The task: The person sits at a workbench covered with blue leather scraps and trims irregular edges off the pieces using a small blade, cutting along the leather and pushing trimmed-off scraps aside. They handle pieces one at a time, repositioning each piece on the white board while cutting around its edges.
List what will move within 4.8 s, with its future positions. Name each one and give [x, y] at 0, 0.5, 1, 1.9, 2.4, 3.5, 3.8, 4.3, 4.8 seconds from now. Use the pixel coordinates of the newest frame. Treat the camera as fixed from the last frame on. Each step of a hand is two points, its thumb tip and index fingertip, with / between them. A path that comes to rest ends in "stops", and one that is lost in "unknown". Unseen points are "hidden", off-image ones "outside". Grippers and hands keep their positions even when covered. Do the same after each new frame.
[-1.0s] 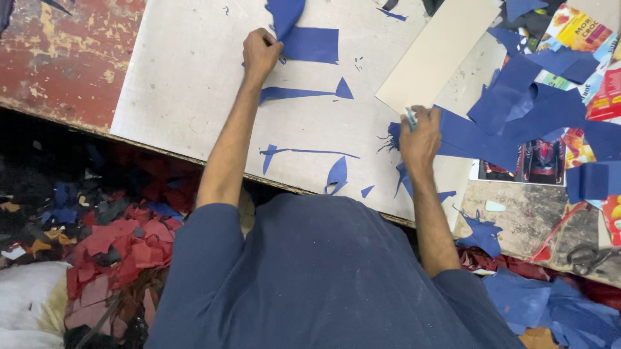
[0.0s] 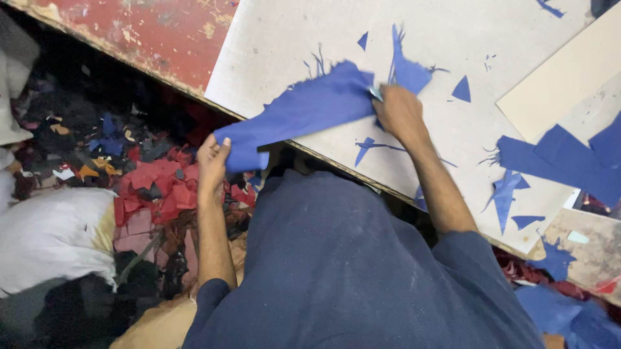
large blue leather piece: [296, 110] [334, 68] [353, 60] [354, 66] [355, 67] [344, 147] stops
cream rectangular template: [568, 70] [568, 70] [568, 70] [570, 81] [567, 66] [352, 77] [351, 79] [354, 88] [349, 94]
small teal blade: [376, 94] [401, 198] [368, 146] [562, 109] [567, 101] [394, 61] [392, 63] [399, 87] [406, 111]
left hand: [230, 139]/[233, 133] outside unknown
right hand: [371, 103]/[378, 97] [389, 181]/[398, 185] [355, 142]/[375, 132] [518, 90]/[576, 95] [524, 89]/[552, 95] [393, 70]/[391, 43] [393, 68]/[389, 43] [378, 128]/[362, 117] [389, 124]/[379, 118]

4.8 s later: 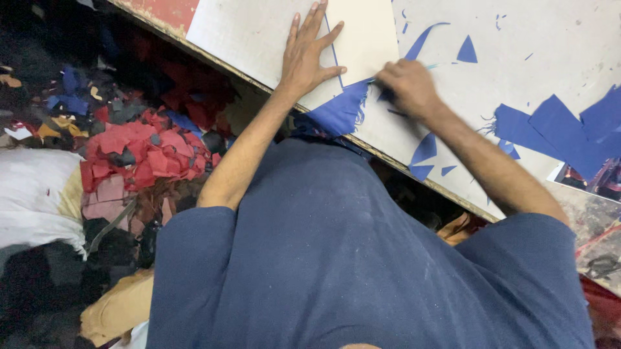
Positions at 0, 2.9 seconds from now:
cream rectangular template: [364, 37] outside
small teal blade: [412, 71] [390, 12]
right hand: [392, 86]/[383, 78] [388, 21]/outside

